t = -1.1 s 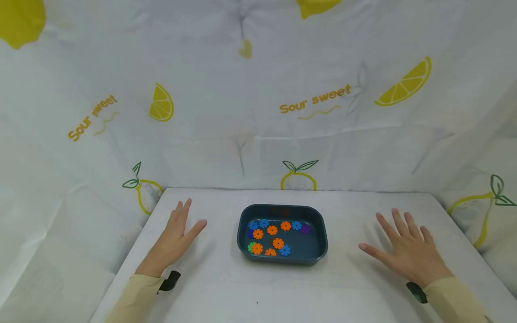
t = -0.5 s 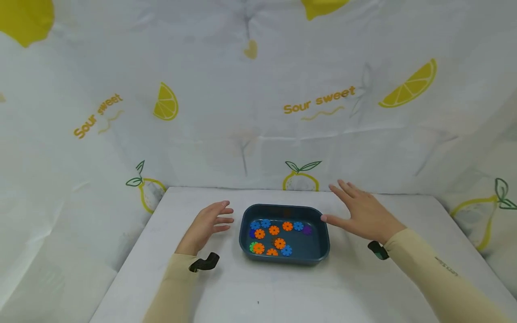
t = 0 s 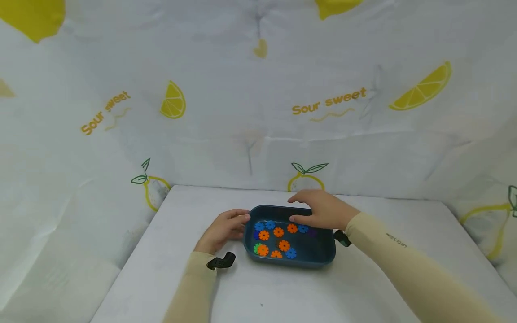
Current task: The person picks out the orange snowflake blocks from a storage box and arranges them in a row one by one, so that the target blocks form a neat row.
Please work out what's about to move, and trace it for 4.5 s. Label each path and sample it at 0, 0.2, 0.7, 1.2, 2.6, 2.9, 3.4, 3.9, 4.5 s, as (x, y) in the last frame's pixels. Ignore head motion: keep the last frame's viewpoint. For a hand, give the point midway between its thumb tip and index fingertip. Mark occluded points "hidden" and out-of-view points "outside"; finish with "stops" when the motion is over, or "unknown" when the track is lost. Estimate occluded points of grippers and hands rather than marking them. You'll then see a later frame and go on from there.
orange snowflake block: (284, 245) (284, 245) (284, 245) (280, 246) (279, 229) (288, 219) (316, 213) (339, 224) (348, 234)
right hand: (296, 213) (283, 220) (278, 237) (283, 250) (283, 233) (291, 224) (321, 216) (343, 226) (352, 237)

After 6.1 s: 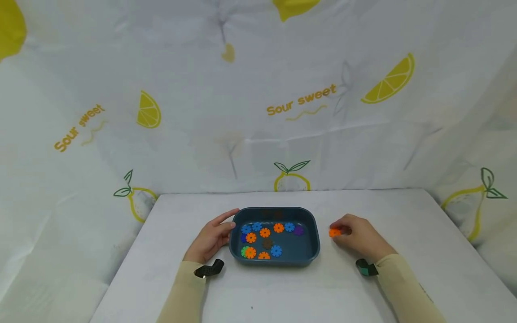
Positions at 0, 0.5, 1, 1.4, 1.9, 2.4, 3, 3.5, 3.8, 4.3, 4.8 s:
orange snowflake block: (279, 228) (279, 228) (279, 228) (279, 228) (279, 228) hidden hidden (273, 232) (272, 233) (270, 221) (280, 214)
right hand: (339, 235) (339, 235) (339, 235) (329, 222) (281, 215) (281, 228) (279, 230) (280, 235) (276, 236) (273, 226) (283, 217)

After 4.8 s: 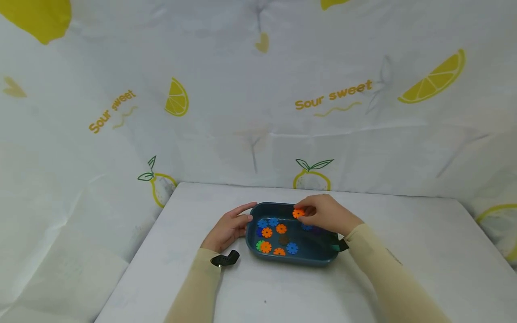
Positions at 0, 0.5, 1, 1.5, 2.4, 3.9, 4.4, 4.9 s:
orange snowflake block: (299, 213) (337, 213) (359, 229) (368, 237) (368, 238) hidden hidden (369, 240)
right hand: (303, 216) (342, 216) (364, 233) (373, 242) (372, 241) (333, 209) (293, 221) (289, 232)

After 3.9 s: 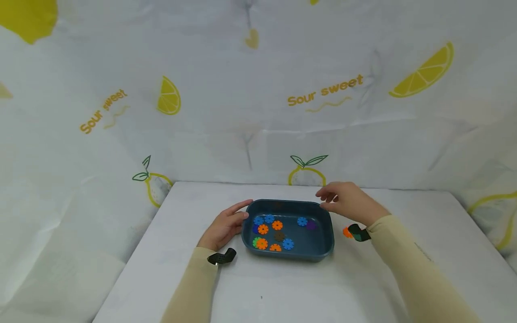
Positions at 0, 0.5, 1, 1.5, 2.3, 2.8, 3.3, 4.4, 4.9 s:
orange snowflake block: (277, 225) (277, 225) (277, 225) (275, 225) (274, 225) (276, 222) (277, 216) (330, 210) (357, 220)
right hand: (326, 204) (287, 217) (283, 228) (281, 229) (281, 227) (284, 225) (279, 220) (335, 212) (363, 223)

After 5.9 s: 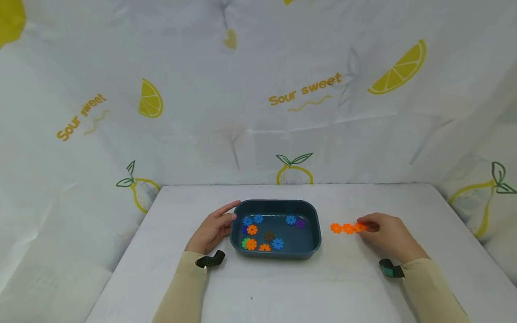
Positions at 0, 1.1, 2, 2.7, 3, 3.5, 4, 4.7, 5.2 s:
right hand: (366, 231) (366, 232) (367, 231) (361, 221) (315, 206) (259, 223) (256, 231) stops

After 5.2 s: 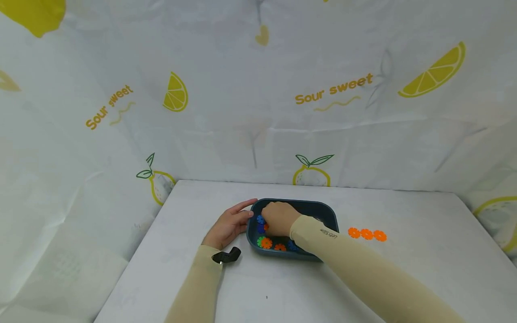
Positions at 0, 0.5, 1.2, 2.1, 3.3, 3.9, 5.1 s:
orange snowflake block: (267, 227) (270, 216) (294, 204) (356, 214) (396, 233) stops
right hand: (273, 230) (275, 223) (300, 207) (363, 217) (402, 237) stops

